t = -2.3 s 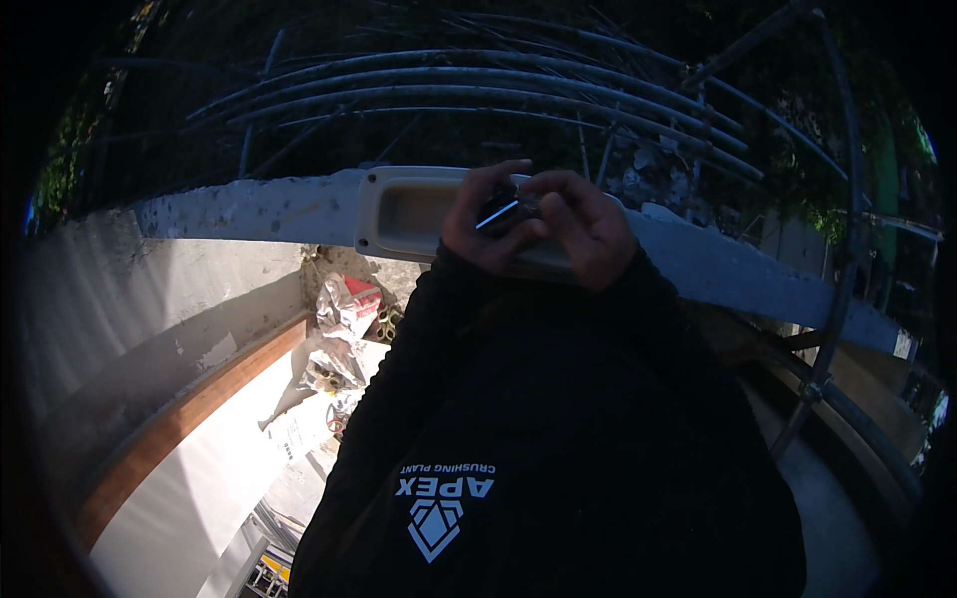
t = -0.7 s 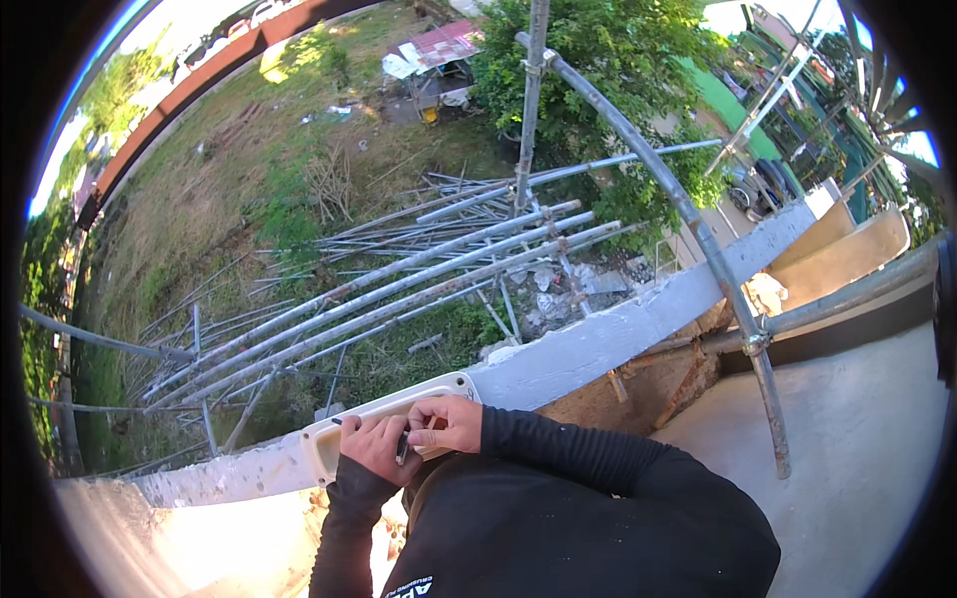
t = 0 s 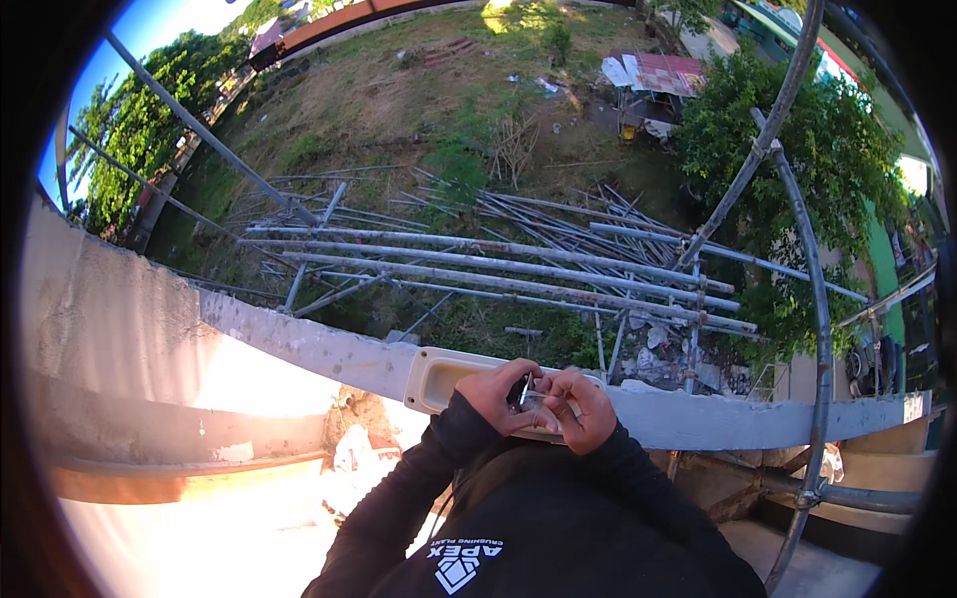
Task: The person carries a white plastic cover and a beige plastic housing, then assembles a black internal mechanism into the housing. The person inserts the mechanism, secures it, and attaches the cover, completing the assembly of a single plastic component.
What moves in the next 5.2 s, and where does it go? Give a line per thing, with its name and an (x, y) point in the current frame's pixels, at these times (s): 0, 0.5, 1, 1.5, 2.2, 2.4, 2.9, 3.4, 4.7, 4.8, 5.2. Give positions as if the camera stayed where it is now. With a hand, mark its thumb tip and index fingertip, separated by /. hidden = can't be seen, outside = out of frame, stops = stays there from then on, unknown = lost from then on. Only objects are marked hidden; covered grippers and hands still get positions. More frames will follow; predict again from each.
chrome dual flush button with black body and two rods: (520, 393) (533, 415) (522, 435) (521, 433) (506, 412) (520, 412) (535, 391) (545, 423) (571, 441) stops
clear protective film: (535, 395) (538, 397) (527, 435) (522, 457) hidden hidden hidden hidden hidden hidden hidden
left hand: (551, 419)/(537, 372) (522, 372)/(537, 387) (526, 401)/(535, 414) (522, 403)/(532, 416) (503, 436)/(493, 390) (528, 440)/(506, 393) (524, 396)/(512, 375) (551, 422)/(556, 405) (576, 444)/(582, 427) stops
right hand: (547, 399)/(551, 393) (547, 399)/(556, 393) (535, 445)/(543, 432) (542, 471)/(546, 460) (635, 336)/(655, 308) (573, 419)/(569, 381) (549, 412)/(544, 391) (559, 435)/(561, 418) (593, 451)/(589, 435) stops

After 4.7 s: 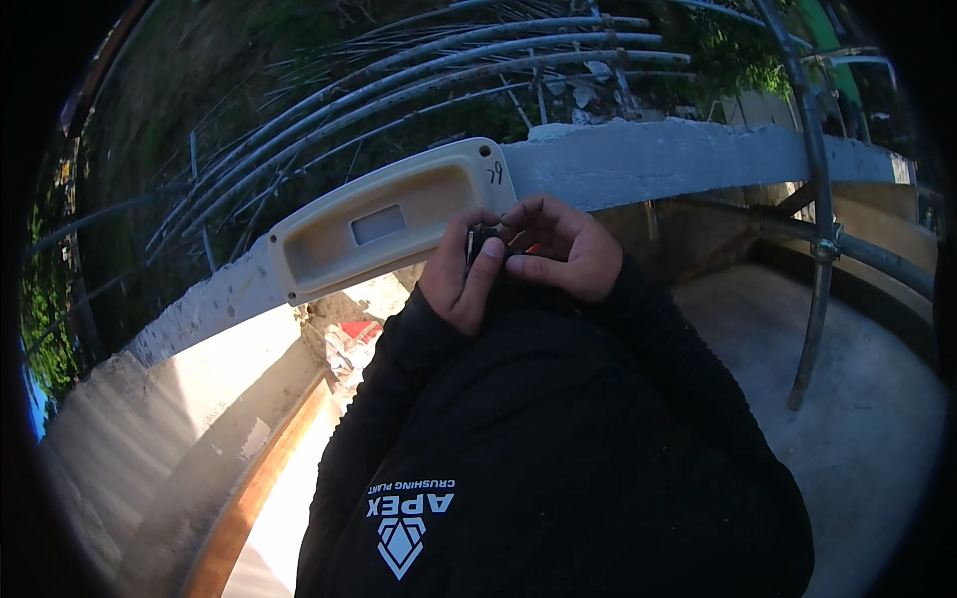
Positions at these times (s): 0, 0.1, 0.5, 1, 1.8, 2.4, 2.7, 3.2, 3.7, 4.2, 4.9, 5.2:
chrome dual flush button with black body and two rods: (481, 244) (485, 244) (486, 248) (486, 253) (514, 292) (586, 288) (604, 302) (603, 295) (607, 300) (611, 293) (604, 291) (598, 292)
left hand: (489, 245)/(491, 217) (492, 246)/(496, 218) (493, 249)/(500, 220) (491, 256)/(502, 236) (523, 294)/(529, 278) (591, 282)/(593, 273) (605, 280)/(607, 271) (607, 284)/(605, 277) (616, 286)/(611, 274) (618, 282)/(613, 274) (607, 276)/(603, 268) (591, 271)/(594, 268)
right hand: (518, 245)/(506, 222) (520, 240)/(510, 223) (519, 243)/(508, 221) (515, 251)/(499, 227) (540, 281)/(519, 282) (599, 304)/(589, 291) (607, 318)/(611, 292) (614, 310)/(603, 295) (627, 290)/(602, 287) (637, 296)/(617, 267) (634, 309)/(620, 285) (629, 314)/(617, 291)

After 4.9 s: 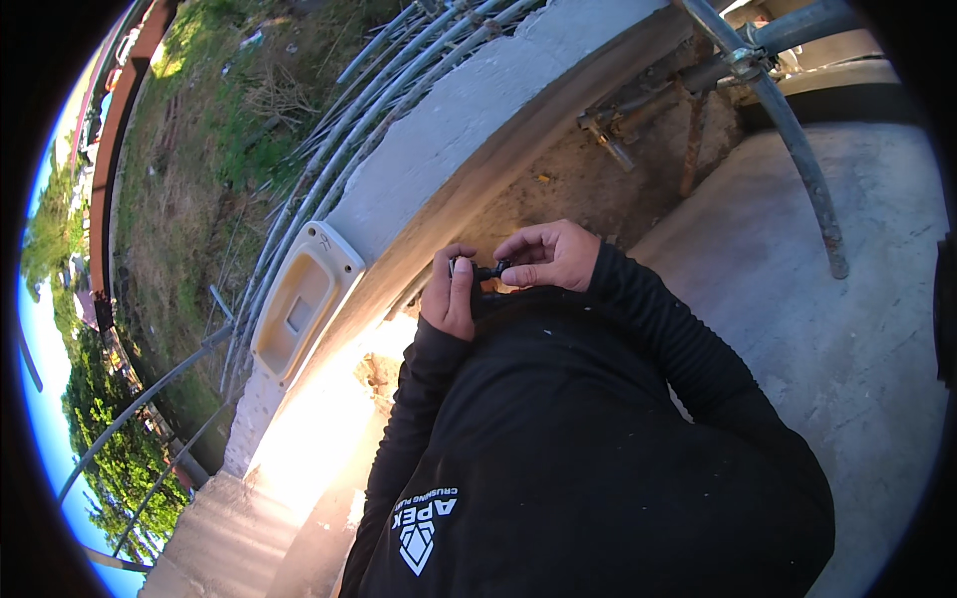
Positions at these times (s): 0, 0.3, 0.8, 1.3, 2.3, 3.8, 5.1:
white ceramic toilet tank lid with beige underside: (302, 306) (302, 306) (302, 306) (302, 306) (302, 306) (302, 306) (320, 295)
chrome dual flush button with black body and two rods: (474, 275) (470, 279) (432, 290) (436, 295) (434, 302) (330, 337) (371, 271)
black rectangular retaining bracket: hidden hidden (441, 297) (446, 298) (442, 306) (414, 167) (415, 166)
small black plastic nut: (501, 271) (495, 276) (563, 187) (742, 64) hidden hidden hidden
left hand: (460, 262)/(470, 253) (450, 265)/(466, 257) (398, 266)/(419, 252) (403, 269)/(425, 254) (405, 285)/(427, 258) (298, 344)/(313, 302) (308, 275)/(291, 271)
right hand: (511, 276)/(496, 259) (506, 284)/(493, 267) (554, 195)/(558, 180) (728, 61)/(748, 64) (471, 300)/(466, 247) (431, 190)/(443, 127) (374, 292)/(381, 259)

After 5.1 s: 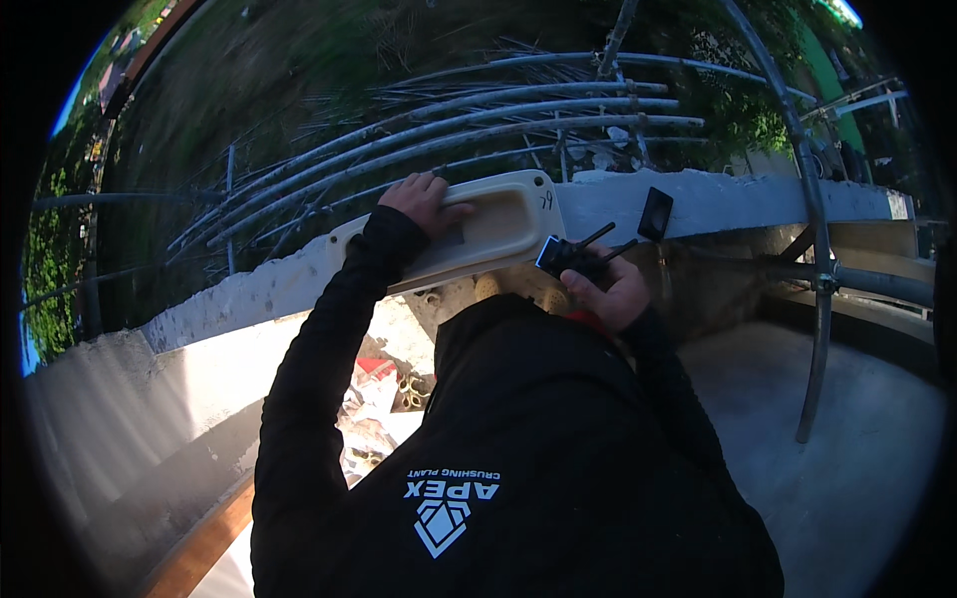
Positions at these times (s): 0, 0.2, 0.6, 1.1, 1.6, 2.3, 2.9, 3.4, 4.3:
white ceramic toilet tank lid with beige underside: (446, 235) (443, 236) (346, 227) (385, 325) (385, 304) (445, 278) (430, 277) (433, 288) (491, 297)
chrome dual flush button with black body and two rods: (565, 259) (571, 263) (605, 273) (539, 280) (517, 292) (535, 349) (536, 337) (543, 359) (562, 379)
left hand: (468, 211)/(440, 191) (456, 212)/(428, 193) (333, 206)/(380, 188) (359, 313)/(387, 266) (356, 276)/(413, 249) (462, 248)/(531, 245) (417, 263)/(484, 245) (386, 280)/(489, 226) (481, 301)/(535, 265)
right hand: (569, 278)/(570, 254) (577, 283)/(575, 251) (590, 300)/(599, 242) (547, 327)/(549, 223) (559, 297)/(542, 285) (547, 394)/(560, 269) (519, 384)/(525, 272) (586, 378)/(546, 383) (590, 405)/(573, 410)

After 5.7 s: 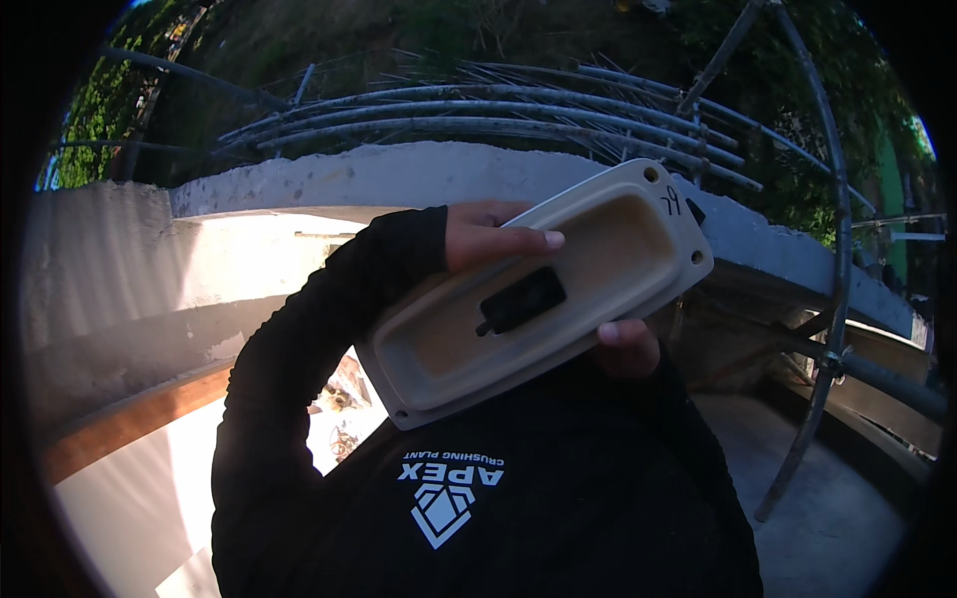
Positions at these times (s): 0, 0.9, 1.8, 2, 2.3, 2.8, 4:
white ceramic toilet tank lid with beige underside: (531, 295) (527, 294) (535, 282) (536, 285) (516, 292) (510, 303) (517, 288)
chrome dual flush button with black body and two rods: (522, 300) (525, 299) (513, 287) (514, 291) (519, 296) (531, 289) (535, 282)
black rectangular retaining bracket: (697, 212) (697, 212) (697, 212) (687, 223) (754, 200) (487, 250) (538, 223)
left hand: (561, 237)/(550, 228) (574, 257)/(540, 260) (554, 254)/(539, 256) (556, 256)/(539, 255) (556, 255)/(543, 256) (567, 247)/(538, 258) (577, 221)/(537, 251)
right hand: (602, 332)/(571, 268) (602, 316)/(585, 258) (661, 280)/(681, 227) (671, 250)/(701, 203) (732, 221)/(769, 182) (519, 324)/(562, 239) (601, 332)/(632, 213)

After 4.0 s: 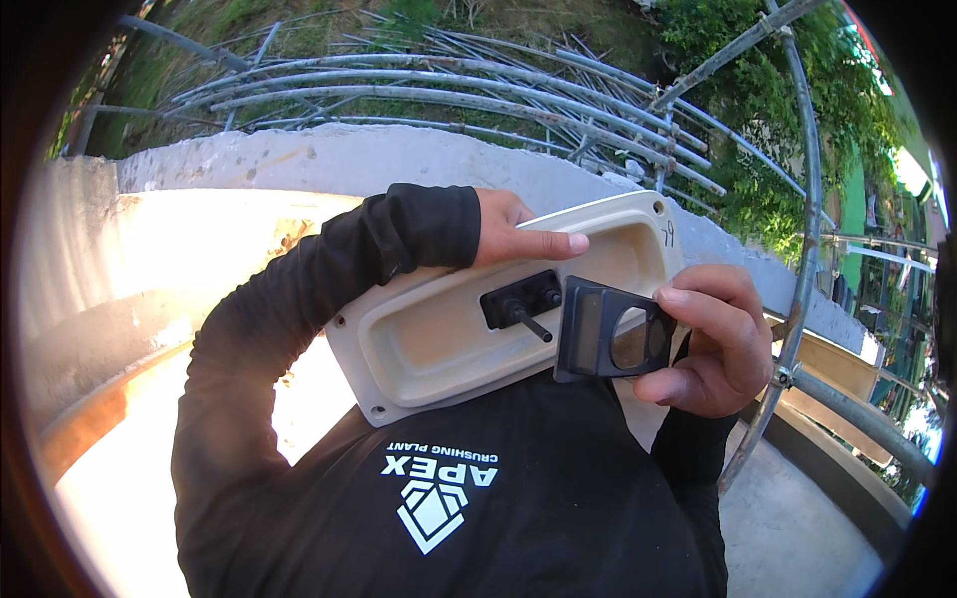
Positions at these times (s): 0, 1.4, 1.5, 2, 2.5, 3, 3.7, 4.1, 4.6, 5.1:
white ceramic toilet tank lid with beige underside: (501, 306) (491, 313) (490, 313) (498, 312) (516, 311) (519, 278) (552, 297) (550, 308) (541, 323) (522, 323)
chrome dual flush button with black body and two rods: (520, 302) (503, 310) (512, 320) (511, 315) (530, 312) (487, 284) (532, 302) (541, 313) (558, 325) hidden
black rectangular retaining bracket: (613, 330) (534, 340) (516, 332) (523, 321) (562, 317) (531, 299) (575, 320) (580, 326) (575, 334) (533, 325)
left hand: (579, 249)/(520, 262) (563, 256)/(518, 268) (559, 258)/(525, 266) (565, 227)/(517, 280) (591, 241)/(532, 284) (528, 244)/(494, 251) (578, 275)/(535, 265) (587, 293)/(569, 248) (602, 316)/(618, 227) (590, 294)/(621, 218)
right hand: (619, 397)/(672, 287) (512, 392)/(550, 283) (506, 383)/(541, 267) (522, 340)/(523, 268) (547, 342)/(560, 269) (760, 332)/(761, 336) (768, 372)/(775, 372) (771, 375)/(778, 372) (705, 351)/(706, 336) (602, 377)/(570, 342)

